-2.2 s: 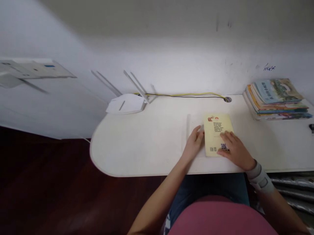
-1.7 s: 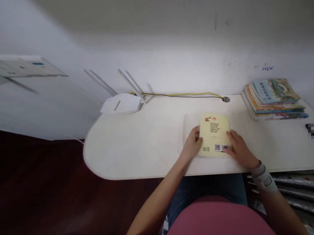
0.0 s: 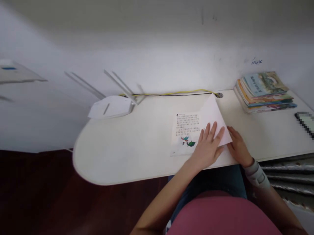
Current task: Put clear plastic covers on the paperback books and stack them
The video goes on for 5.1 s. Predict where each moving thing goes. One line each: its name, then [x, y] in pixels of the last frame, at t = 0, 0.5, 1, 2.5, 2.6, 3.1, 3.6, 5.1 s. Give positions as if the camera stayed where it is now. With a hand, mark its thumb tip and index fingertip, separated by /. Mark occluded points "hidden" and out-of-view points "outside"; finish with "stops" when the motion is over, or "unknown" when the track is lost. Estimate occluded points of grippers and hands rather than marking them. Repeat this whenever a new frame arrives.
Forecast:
yellow paperback book: [199, 129] [198, 130] [199, 133] [205, 134] [203, 134] [205, 132] [206, 132] [209, 130]
clear plastic book cover: [201, 134] [201, 132] [202, 134] [206, 134] [205, 135] [205, 133] [207, 133] [208, 132]
left hand: [220, 149]/[222, 129] [213, 145]/[222, 136] [219, 146]/[226, 137] [185, 143]/[177, 129] [185, 146]/[176, 130] [184, 146]/[179, 132] [195, 143]/[185, 128] [195, 146]/[187, 131]
right hand: [226, 142]/[222, 131] [229, 154]/[229, 141] [229, 154]/[232, 138] [212, 153]/[212, 140] [210, 156]/[210, 140] [212, 153]/[210, 138] [210, 152]/[211, 139] [206, 152]/[204, 137]

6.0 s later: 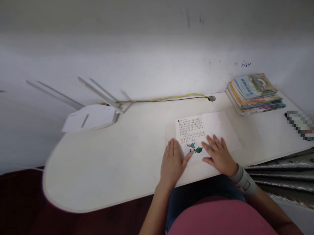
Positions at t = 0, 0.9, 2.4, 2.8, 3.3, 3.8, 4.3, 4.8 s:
yellow paperback book: [204, 138] [205, 137] [207, 136] [228, 134] [218, 135] [220, 133] [215, 136] [212, 135]
clear plastic book cover: [203, 139] [203, 138] [198, 140] [207, 138] [189, 141] [189, 140] [185, 139] [181, 141]
left hand: [190, 155]/[176, 140] [190, 155]/[176, 140] [177, 141]/[179, 144] [195, 131]/[196, 134] [192, 149]/[188, 137] [215, 157]/[204, 139] [197, 153]/[189, 134] [193, 152]/[182, 136]
right hand: [204, 159]/[201, 144] [204, 157]/[205, 141] [213, 152]/[212, 137] [250, 125]/[234, 121] [230, 137]/[228, 126] [237, 132]/[231, 126] [196, 135]/[195, 120] [191, 135]/[187, 125]

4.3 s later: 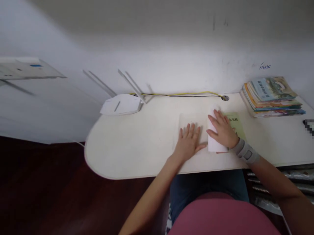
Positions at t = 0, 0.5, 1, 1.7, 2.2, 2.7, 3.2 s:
clear plastic book cover: [197, 133] [193, 133] [189, 132] stops
left hand: [206, 146]/[201, 128] [203, 145]/[194, 129] stops
right hand: [208, 129]/[209, 116] [203, 129]/[200, 120] [201, 118]/[202, 106] [203, 120]/[206, 115] stops

